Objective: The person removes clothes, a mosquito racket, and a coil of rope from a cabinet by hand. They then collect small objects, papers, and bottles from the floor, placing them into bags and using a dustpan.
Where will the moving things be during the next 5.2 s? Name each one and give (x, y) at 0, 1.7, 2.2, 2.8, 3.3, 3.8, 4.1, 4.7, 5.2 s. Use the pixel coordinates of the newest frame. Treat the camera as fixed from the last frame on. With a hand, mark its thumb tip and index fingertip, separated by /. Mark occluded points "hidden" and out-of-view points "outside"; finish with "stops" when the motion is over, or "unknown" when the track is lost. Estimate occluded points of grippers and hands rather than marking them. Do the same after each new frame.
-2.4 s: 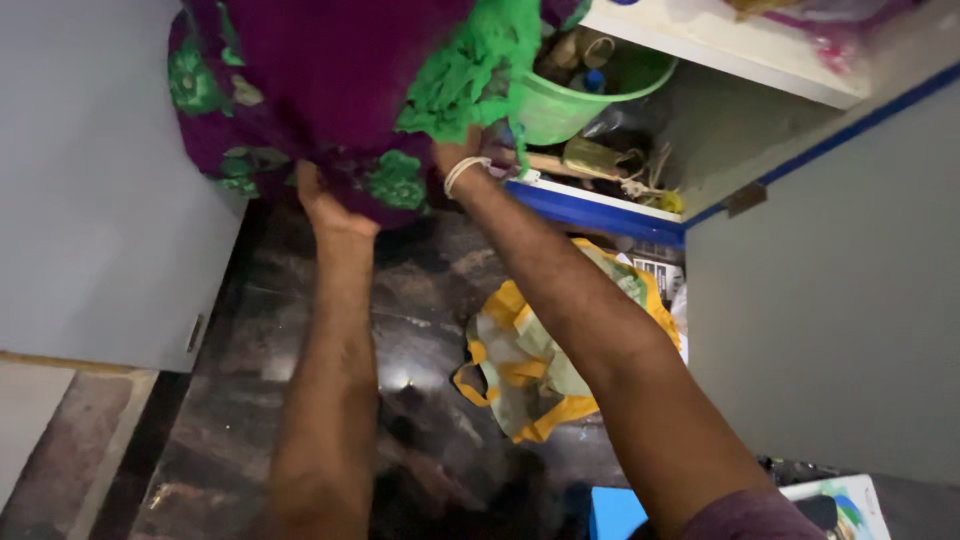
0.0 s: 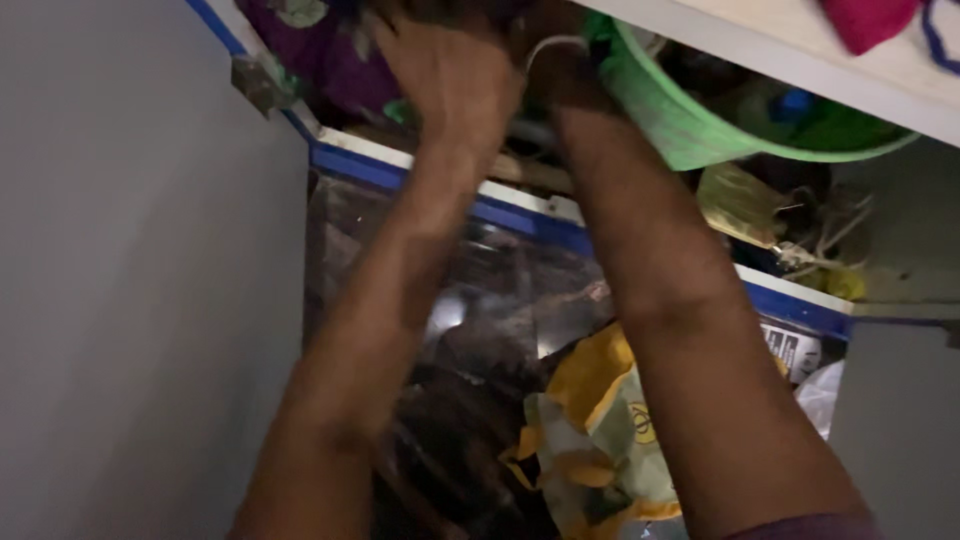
purple and green floral cloth bundle: (338, 52) (463, 24) outside (478, 32) stops
yellow-trimmed printed tote bag: (600, 442) (600, 442) (600, 442) (600, 442) (600, 442) (640, 488) (640, 505) (631, 513) (633, 510)
blue cabinet door with grey inner face: (135, 285) (135, 285) (135, 285) (135, 285) (135, 285) (135, 285) (135, 285) (135, 285) (278, 182)
right hand: (511, 28)/(524, 12) (511, 4)/outside (489, 43)/(513, 10) (551, 198)/(558, 179) (549, 298)/(576, 273) (626, 456)/(624, 412) (612, 443)/(616, 420) (603, 437)/(604, 409) (592, 453)/(586, 425)

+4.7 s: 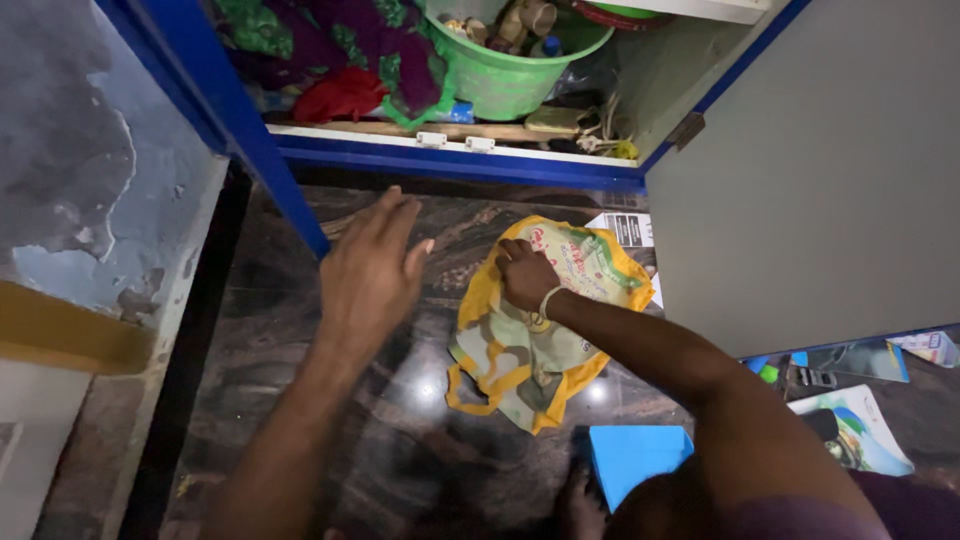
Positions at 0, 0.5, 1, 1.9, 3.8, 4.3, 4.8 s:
yellow-trimmed printed tote bag: (543, 322) (546, 322) (544, 321) (559, 321) (518, 428) (539, 377) (544, 344)
blue cabinet door with grey inner face: (225, 98) (217, 71) (279, 76) (335, 72) (425, 94) stops
blue cabinet door with grey inner face: (818, 187) (818, 187) (818, 187) (818, 187) (695, 210) (646, 182) (605, 158)
left hand: (425, 246)/(407, 201) (373, 227)/(372, 205) (400, 153)/(417, 113) (462, 46)/outside (559, 412)/(558, 391) (611, 319)/(621, 288) (635, 281)/(627, 260)
right hand: (507, 282)/(501, 263) (505, 297)/(495, 282) (508, 267)/(504, 256) (529, 271)/(523, 263) (757, 94)/(775, 116) unknown

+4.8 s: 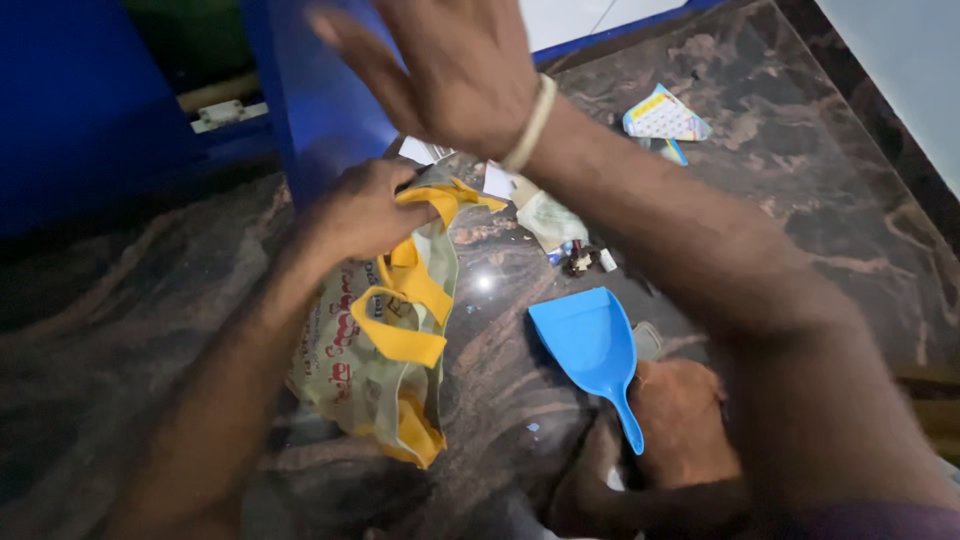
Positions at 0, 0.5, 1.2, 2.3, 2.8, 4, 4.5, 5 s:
yellow-trimmed printed tote bag: (382, 322) (388, 289) (419, 239) (395, 221) (406, 273) (399, 307) (431, 287) (427, 282)
blue cabinet door with grey inner face: (330, 98) (321, 78) stops
translucent greenish plastic bag: (550, 219) (550, 219) (550, 219) (550, 219) (547, 165) (531, 112) stops
flat beige cardboard box: hidden hidden hidden hidden hidden (541, 187) (486, 192) (419, 171)
left hand: (434, 210)/(419, 192) (422, 213)/(409, 162) (455, 226)/(445, 165) (472, 241)/(483, 196) (420, 235)/(420, 204) (428, 289)/(439, 270) (451, 270)/(455, 242) (456, 257)/(473, 230)
right hand: (375, 55)/outside (464, 261)/(448, 232) (454, 225)/(459, 211) (416, 284)/(402, 272) (517, 204)/(514, 177) (452, 239)/(435, 205) (448, 226)/(445, 186) (521, 201)/(527, 187)

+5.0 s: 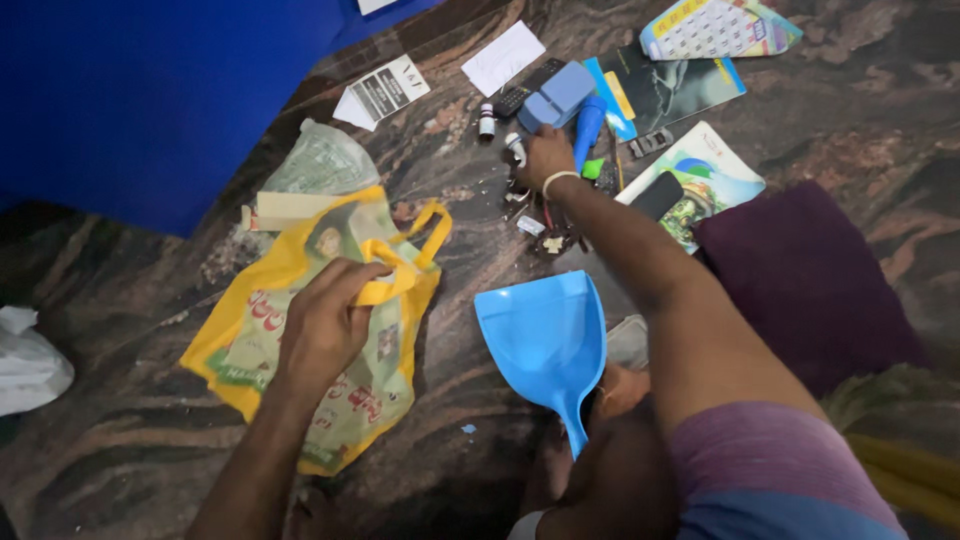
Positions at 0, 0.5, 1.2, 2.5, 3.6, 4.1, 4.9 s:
yellow-trimmed printed tote bag: (322, 337) (297, 347) (270, 276) (330, 282) (338, 297) (324, 310) (317, 311)
left hand: (367, 297)/(383, 266) (368, 278)/(365, 257) (468, 317)/(434, 208) (481, 290)/(464, 202) (443, 270)/(408, 195) (463, 293)/(431, 214) (431, 282)/(395, 202)
right hand: (521, 167)/(529, 147) (392, 301)/(381, 287) (570, 170)/(601, 148) (439, 309)/(432, 300) (579, 182)/(574, 171) (442, 247)/(430, 230) (530, 235)/(536, 219)

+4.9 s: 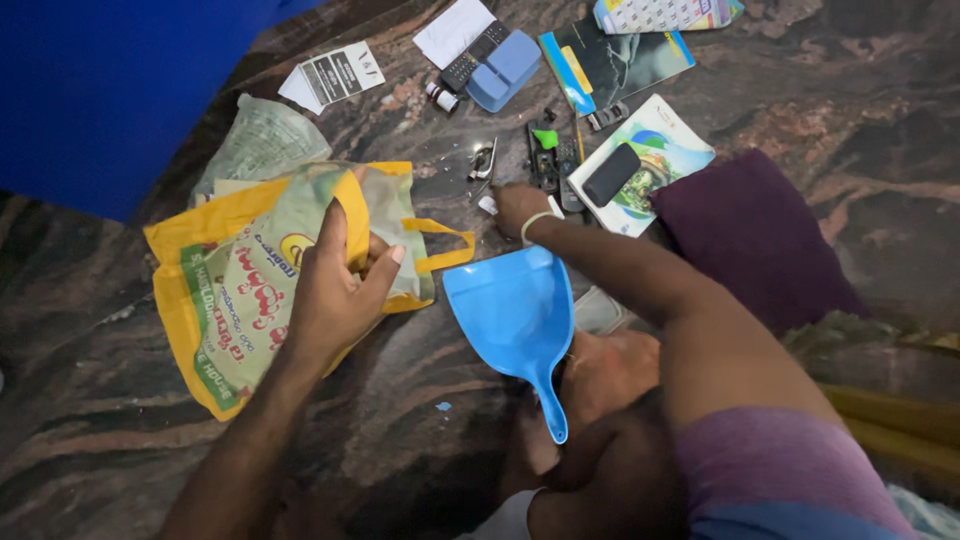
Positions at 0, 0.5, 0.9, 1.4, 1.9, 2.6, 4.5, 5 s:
yellow-trimmed printed tote bag: (278, 285) (290, 284) (289, 287) (286, 291) (293, 285) (294, 285) (294, 296) (290, 286)
small bright green object: (546, 138) (546, 138) (546, 138) (546, 138) (546, 138) (546, 138) (546, 138) (485, 191)
small white charger block: (561, 216) (561, 216) (561, 216) (554, 216) (518, 170) hidden hidden hidden
left hand: (399, 254)/(359, 170) (400, 259)/(356, 176) (393, 257)/(350, 178) (392, 258)/(347, 179) (383, 256)/(337, 172) (382, 245)/(324, 158) (401, 263)/(341, 172) (397, 271)/(335, 179)
right hand: (499, 218)/(504, 202) (515, 161)/(512, 160) (532, 223)/(527, 211) (534, 189)/(533, 182) (526, 163)/(521, 150) (393, 221)/(387, 213) (361, 261)/(344, 240) (553, 152)/(551, 138)

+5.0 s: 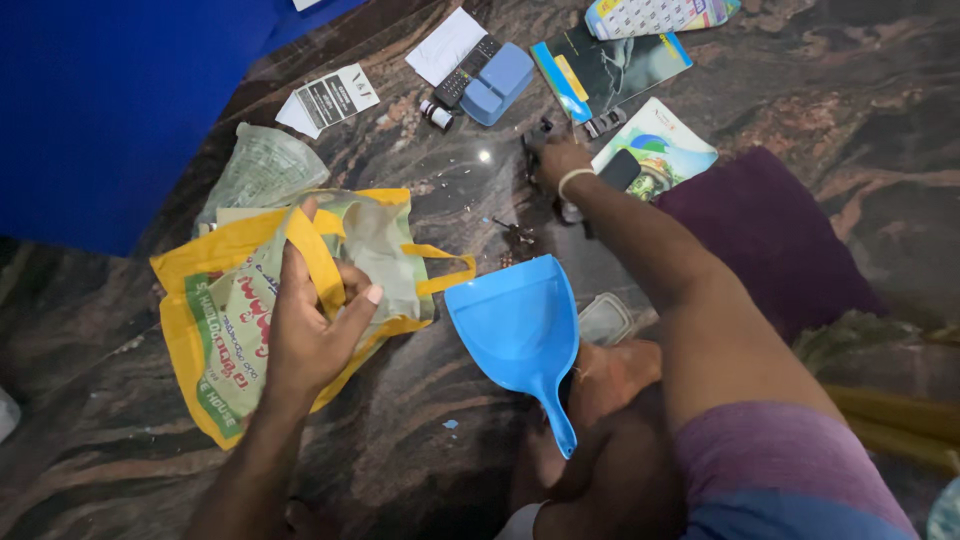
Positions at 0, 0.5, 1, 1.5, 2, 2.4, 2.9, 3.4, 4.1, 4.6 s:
small bright green object: (470, 209) (406, 262) hidden hidden hidden hidden hidden hidden hidden hidden
flat black plastic device: (534, 153) (534, 153) (525, 172) (506, 190) (446, 211) (370, 273) hidden hidden hidden hidden
right hand: (536, 165)/(534, 152) (422, 247)/(411, 237) (523, 195)/(520, 157) (507, 188)/(502, 179) (488, 235)/(477, 219) (423, 285)/(403, 268) (519, 210)/(508, 195) (511, 214)/(507, 204) (347, 286)/(329, 266) (545, 193)/(548, 175)

